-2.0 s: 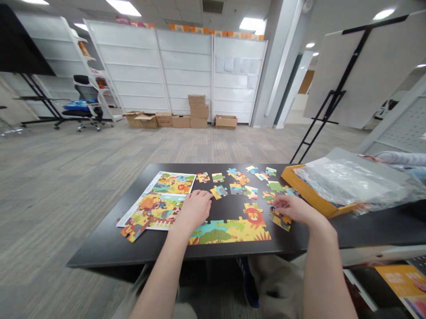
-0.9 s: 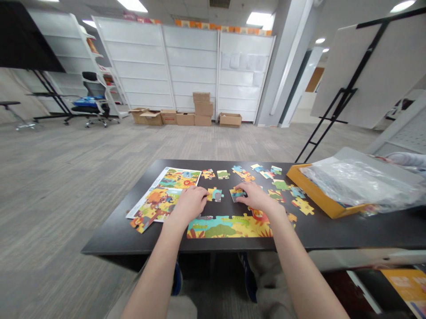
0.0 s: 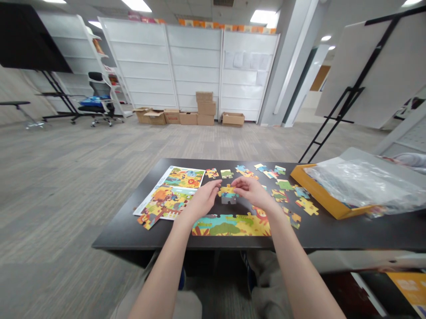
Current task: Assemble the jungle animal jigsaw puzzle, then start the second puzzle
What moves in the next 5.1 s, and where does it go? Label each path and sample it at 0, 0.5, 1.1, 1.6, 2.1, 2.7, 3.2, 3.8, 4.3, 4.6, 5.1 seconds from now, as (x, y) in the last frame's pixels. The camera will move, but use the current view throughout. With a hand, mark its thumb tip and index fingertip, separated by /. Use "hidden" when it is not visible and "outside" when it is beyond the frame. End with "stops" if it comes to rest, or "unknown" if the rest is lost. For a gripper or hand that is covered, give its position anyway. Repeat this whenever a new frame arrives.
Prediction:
gray, teal and yellow elephant-body puzzle piece: (226, 194) (201, 205) (201, 208) (204, 207) (204, 207) (204, 208) (204, 208) (202, 209) hidden hidden hidden
gray, teal and yellow elephant-head puzzle piece: (232, 195) (225, 195) (226, 195) (226, 195) (227, 194) (226, 193) (226, 195) (217, 204) (218, 208) stops
left hand: (217, 190)/(223, 183) (200, 199)/(204, 195) (204, 208)/(205, 202) (206, 208)/(206, 205) (205, 209)/(203, 210) (207, 221)/(205, 214) (208, 221)/(206, 213) (210, 217)/(206, 213) (213, 214)/(212, 212) (213, 210)/(212, 215) (216, 212)/(213, 212)
right hand: (233, 190)/(232, 188) (225, 195)/(222, 193) (227, 200)/(224, 194) (228, 200)/(227, 194) (226, 199)/(227, 194) (227, 199)/(226, 189) (226, 202)/(224, 185) (219, 201)/(220, 195) (225, 199)/(226, 195) (246, 192)/(246, 191) (253, 207)/(259, 208)

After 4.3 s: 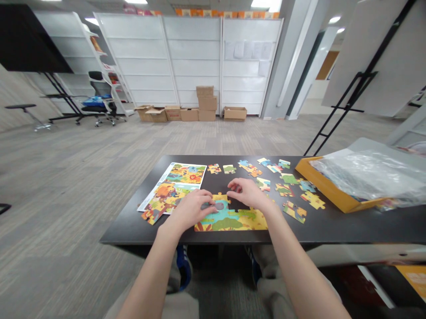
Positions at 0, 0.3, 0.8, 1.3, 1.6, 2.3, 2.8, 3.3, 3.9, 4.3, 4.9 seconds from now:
orange and yellow lion-body puzzle piece: (164, 191) (164, 191) (164, 191) (164, 191) (164, 191) (163, 191) (169, 186) (234, 193) (285, 213) (291, 208) (289, 214)
left hand: (216, 209)/(215, 207) (216, 206)/(215, 210) (219, 207)/(216, 207) (220, 205)/(217, 207) (192, 195)/(192, 193) (165, 193)/(159, 187) (172, 187)/(166, 177) (233, 190)/(228, 177) (265, 224)/(265, 213) (266, 230)/(264, 217) (266, 230)/(264, 218)
right hand: (228, 194)/(229, 190) (249, 187)/(249, 185) (256, 202)/(262, 203) (257, 196)/(262, 199) (258, 190)/(263, 193) (266, 177)/(270, 181) (270, 179)/(272, 183) (252, 188)/(251, 187) (286, 211)/(281, 205) (290, 204)/(290, 202) (285, 215)/(291, 211)

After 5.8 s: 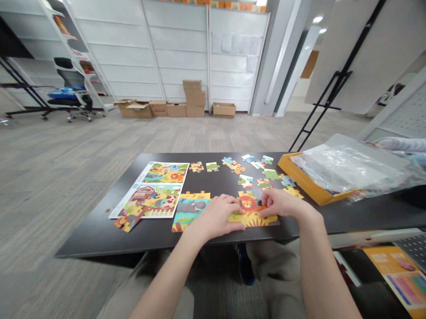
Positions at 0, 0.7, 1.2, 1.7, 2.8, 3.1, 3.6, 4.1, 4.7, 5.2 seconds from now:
yellow, orange, green and gray puzzle piece: hidden (283, 193) (278, 196) (248, 196) (233, 195) (233, 195) (233, 197) (230, 191) (215, 194) (220, 196)
left hand: (245, 229)/(244, 215) (246, 228)/(244, 215) (246, 228)/(245, 215) (240, 209)/(239, 190) (221, 205)/(225, 202) (223, 206)/(228, 201) (224, 207)/(227, 205) (206, 192)/(212, 189) (209, 193)/(213, 189) (215, 193)/(218, 190)
right hand: (260, 217)/(266, 207) (277, 201)/(276, 193) (275, 197)/(277, 191) (251, 190)/(254, 189) (236, 189)/(238, 189) (236, 189)/(237, 189) (236, 192)/(236, 193) (233, 186)/(235, 186) (221, 194)/(220, 186) (221, 190)/(222, 185)

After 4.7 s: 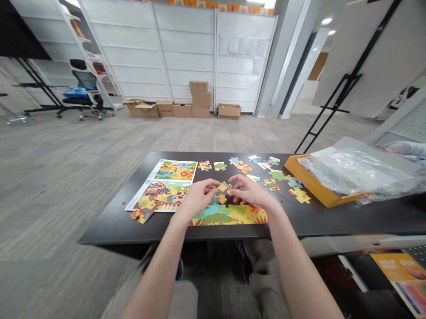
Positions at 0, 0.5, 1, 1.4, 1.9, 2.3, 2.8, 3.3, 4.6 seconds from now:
yellow, orange, green and gray puzzle piece: (224, 191) (228, 193) (230, 192) (223, 185) (221, 189) (227, 189) (234, 191) (237, 193) (220, 186)
left hand: (218, 190)/(221, 187) (224, 191)/(227, 188) (226, 192)/(224, 183) (221, 190)/(218, 176) (220, 191)/(221, 178) (224, 191)/(225, 182) (228, 190)/(226, 181) (230, 188)/(227, 182) (218, 189)/(217, 179)
right hand: (229, 192)/(229, 184) (230, 188)/(230, 183) (229, 184)/(229, 182) (228, 192)/(228, 183) (224, 195)/(227, 192) (231, 193)/(233, 192) (239, 185)/(237, 189) (247, 189)/(245, 194) (226, 191)/(228, 186)

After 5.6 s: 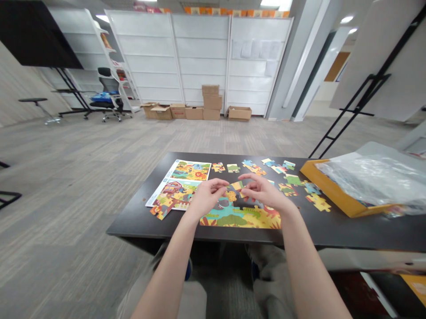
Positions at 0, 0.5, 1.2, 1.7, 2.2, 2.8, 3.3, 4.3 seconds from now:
yellow, orange, green and gray puzzle piece: (234, 191) (240, 196) (244, 191) (228, 190) (211, 184) stops
red, yellow and green puzzle piece: (161, 208) (161, 208) (161, 208) (161, 208) (161, 208) (161, 208) (161, 208) (216, 194)
left hand: (227, 189)/(230, 186) (231, 190)/(233, 188) (204, 188)/(207, 187) (221, 191)/(217, 190) (203, 184)/(202, 184) (208, 188)/(215, 189) (206, 192)/(213, 190) (220, 200)/(217, 184)
right hand: (239, 191)/(238, 183) (245, 189)/(244, 189) (245, 182)/(242, 182) (233, 183)/(229, 181) (232, 192)/(229, 191) (231, 197)/(228, 198) (230, 202)/(228, 199) (237, 202)/(235, 195)

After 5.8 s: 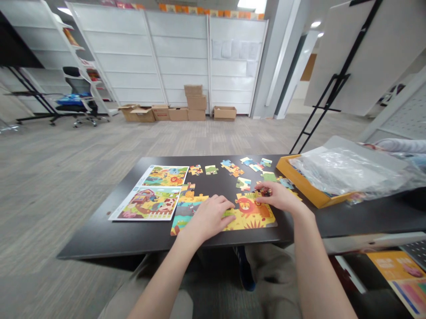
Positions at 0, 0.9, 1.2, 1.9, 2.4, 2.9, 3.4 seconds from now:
green and orange puzzle piece: (260, 187) (260, 187) (260, 187) (260, 187) (260, 187) (241, 185) (236, 187)
left hand: (234, 217)/(233, 210) (216, 211)/(217, 209) (200, 205)/(201, 204) (202, 205)/(202, 207) (222, 217)/(222, 215) (237, 224)/(235, 219) (196, 202)/(197, 201)
right hand: (257, 199)/(254, 191) (273, 184)/(272, 186) (261, 183)/(268, 186) (265, 181)/(266, 182) (263, 178)/(263, 178) (241, 187)/(244, 181) (242, 184)/(242, 177)

